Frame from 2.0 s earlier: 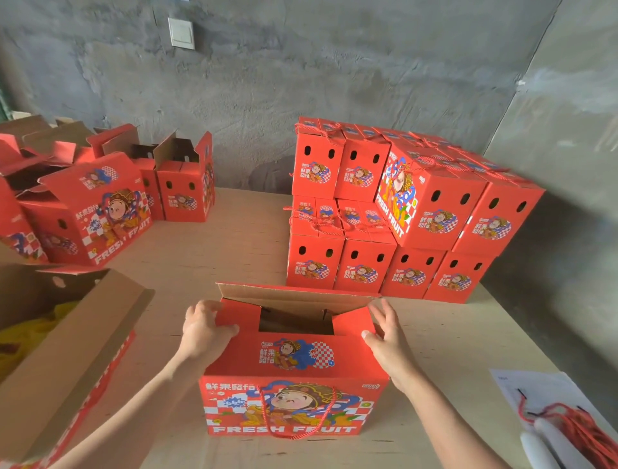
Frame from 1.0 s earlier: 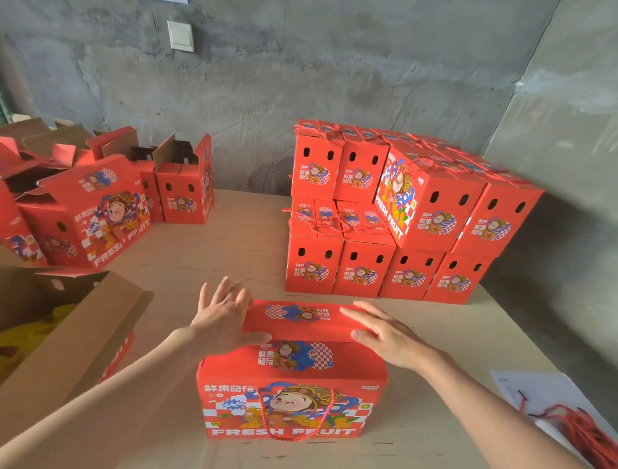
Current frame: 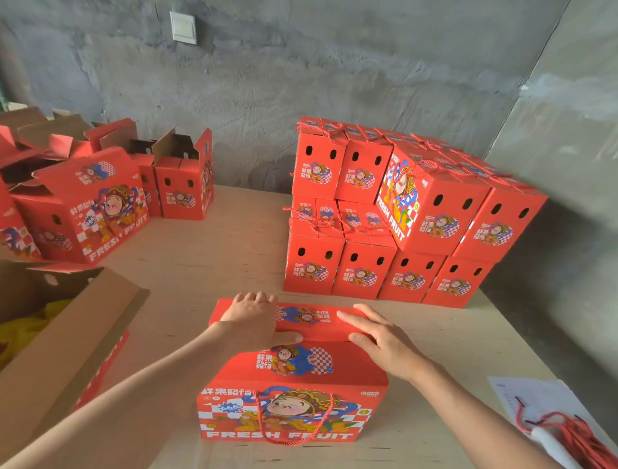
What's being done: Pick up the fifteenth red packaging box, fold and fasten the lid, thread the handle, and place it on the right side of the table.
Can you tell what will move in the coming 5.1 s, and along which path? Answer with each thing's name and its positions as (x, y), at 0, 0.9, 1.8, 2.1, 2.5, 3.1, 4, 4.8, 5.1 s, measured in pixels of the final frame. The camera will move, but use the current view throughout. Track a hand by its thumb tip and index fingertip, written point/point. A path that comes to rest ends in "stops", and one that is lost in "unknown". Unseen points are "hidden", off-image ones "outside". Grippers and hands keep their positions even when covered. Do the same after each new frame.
red fruit gift box with rope handles: (293, 374) (290, 373) (292, 372) (295, 366) (322, 358) (327, 368) (323, 378) (297, 355) (288, 298)
left hand: (303, 339)/(273, 304) (272, 334)/(283, 299) (265, 322)/(273, 294) (313, 375)/(286, 365) (288, 303)/(280, 277) (279, 346)/(278, 360) (336, 357)/(286, 301) (320, 322)/(279, 265) (332, 331)/(338, 289)
right hand: (348, 331)/(337, 309) (324, 334)/(312, 306) (333, 325)/(314, 310) (338, 323)/(329, 308) (334, 348)/(355, 320) (355, 335)/(346, 351) (332, 253)/(324, 257) (327, 217)/(318, 219) (348, 140)/(340, 143)

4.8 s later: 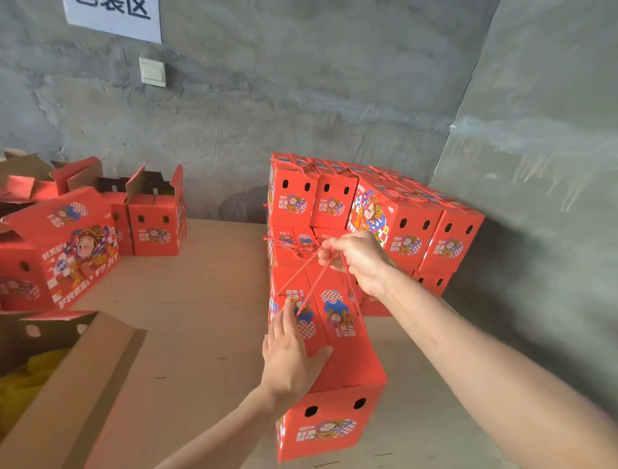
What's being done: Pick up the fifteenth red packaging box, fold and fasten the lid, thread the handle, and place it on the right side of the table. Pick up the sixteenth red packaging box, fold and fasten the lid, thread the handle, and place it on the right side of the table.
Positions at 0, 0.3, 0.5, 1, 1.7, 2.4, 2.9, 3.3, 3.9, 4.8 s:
red fruit gift box with rope handles: (323, 366) (332, 321) (339, 282) (359, 229) (349, 227) (354, 223) stops
red fruit gift box with rope handles: (50, 387) (50, 387) (50, 387) hidden hidden outside outside (92, 438) (286, 390) (284, 398)
left hand: (328, 338)/(285, 291) (350, 341)/(348, 305) (340, 288)/(331, 251) (357, 234)/(351, 208) (310, 256)/(315, 255) outside outside outside (183, 350)/(197, 339) (211, 365)/(228, 344)
right hand: (328, 246)/(322, 248) (343, 183)/(339, 186) (352, 156)/(349, 155) (368, 163)/(371, 175) (358, 226)/(356, 193) (12, 419)/(72, 400) (94, 408)/(96, 406) (178, 347)/(186, 343) (336, 301)/(332, 292) (359, 350)/(351, 344)

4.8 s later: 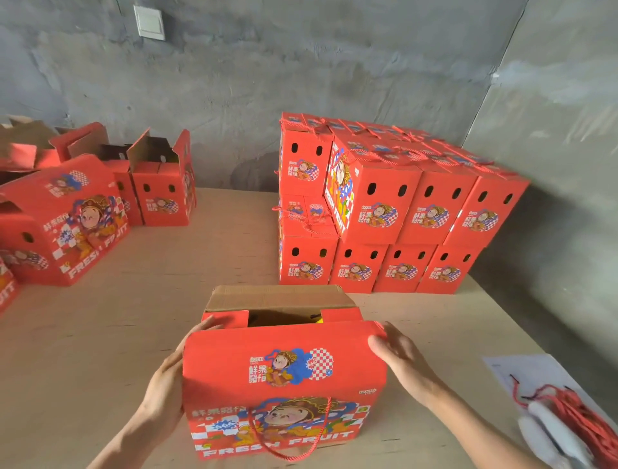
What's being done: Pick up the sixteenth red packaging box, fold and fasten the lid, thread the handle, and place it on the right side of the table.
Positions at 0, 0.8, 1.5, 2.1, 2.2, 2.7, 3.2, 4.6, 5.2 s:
red fruit gift box with rope handles: (282, 382) (287, 376) (285, 377) (287, 376) (287, 376) (289, 378) (287, 378) (287, 377) (284, 361)
left hand: (202, 346)/(219, 325) (205, 339)/(209, 351) (210, 342)/(211, 334) (210, 339)/(197, 301) (209, 337)/(201, 295) (234, 351)/(218, 321) (262, 343)/(251, 302) (288, 327)/(285, 293) (299, 349)/(303, 329)
right hand: (365, 340)/(358, 328) (364, 332)/(360, 335) (354, 335)/(361, 312) (353, 341)/(352, 307) (352, 339)/(352, 308) (347, 342)/(340, 310) (363, 342)/(341, 312) (335, 334)/(317, 317) (331, 335)/(321, 308)

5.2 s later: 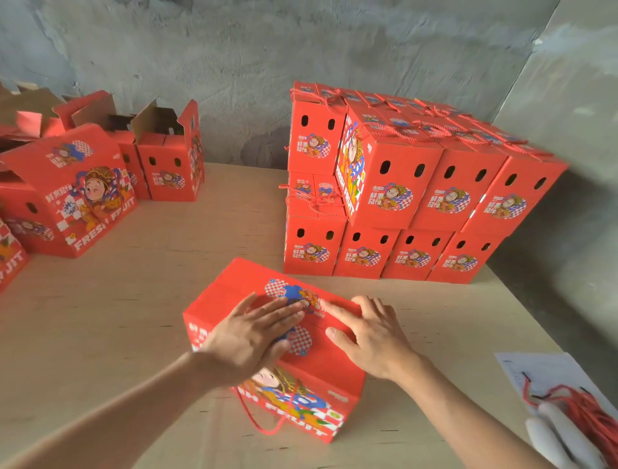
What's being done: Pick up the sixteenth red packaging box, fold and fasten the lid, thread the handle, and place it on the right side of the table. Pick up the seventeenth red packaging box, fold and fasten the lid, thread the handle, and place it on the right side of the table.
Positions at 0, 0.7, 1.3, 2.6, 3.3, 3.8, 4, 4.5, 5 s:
red fruit gift box with rope handles: (278, 348) (305, 348) (307, 349) (305, 344) (325, 203) (328, 179) (327, 183) (326, 173) (329, 172)
left hand: (293, 338)/(300, 316) (250, 343)/(257, 392) (282, 232)/(282, 262) (269, 343)/(279, 296) (299, 221)/(299, 174) (301, 175)/(301, 133) (303, 187)/(300, 147) (273, 201)/(281, 173) (81, 181)/(82, 157)
right hand: (329, 324)/(321, 294) (350, 322)/(336, 345) (310, 249)/(289, 253) (293, 234)/(286, 239) (336, 30)/(331, 26) (318, 145)/(321, 116) (317, 158)/(317, 130) (299, 162)/(293, 143) (122, 224)/(122, 217)

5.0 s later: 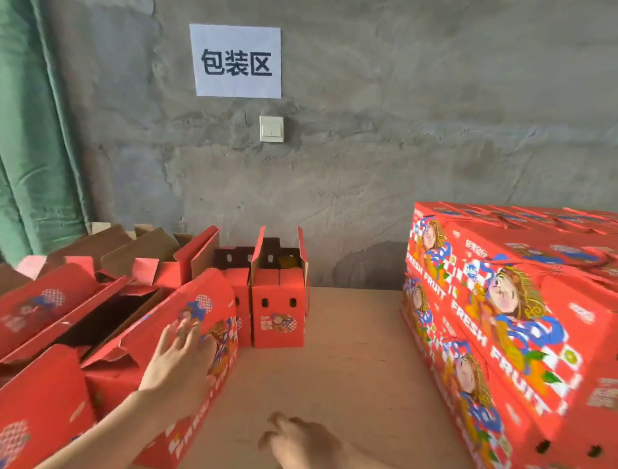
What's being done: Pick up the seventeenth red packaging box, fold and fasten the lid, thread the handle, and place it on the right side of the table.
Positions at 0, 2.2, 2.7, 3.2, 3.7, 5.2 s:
red fruit gift box with rope handles: (280, 298) hidden hidden outside hidden outside

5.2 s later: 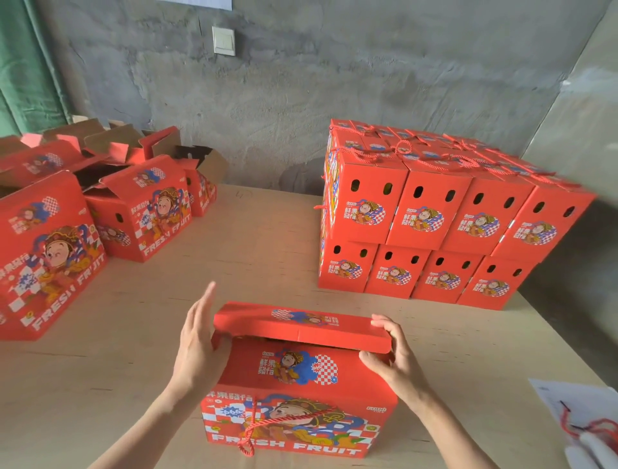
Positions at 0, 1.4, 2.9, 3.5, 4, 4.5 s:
left hand: (225, 337)/(217, 286) (268, 336)/(276, 295) (280, 342)/(294, 304) (286, 329)/(298, 299) (319, 372)/(311, 356) (306, 325)/(306, 295)
right hand: (357, 355)/(368, 327) (358, 338)/(347, 316) (338, 343)/(322, 319) (339, 334)/(322, 315) (360, 343)/(351, 325) (333, 388)/(339, 343)

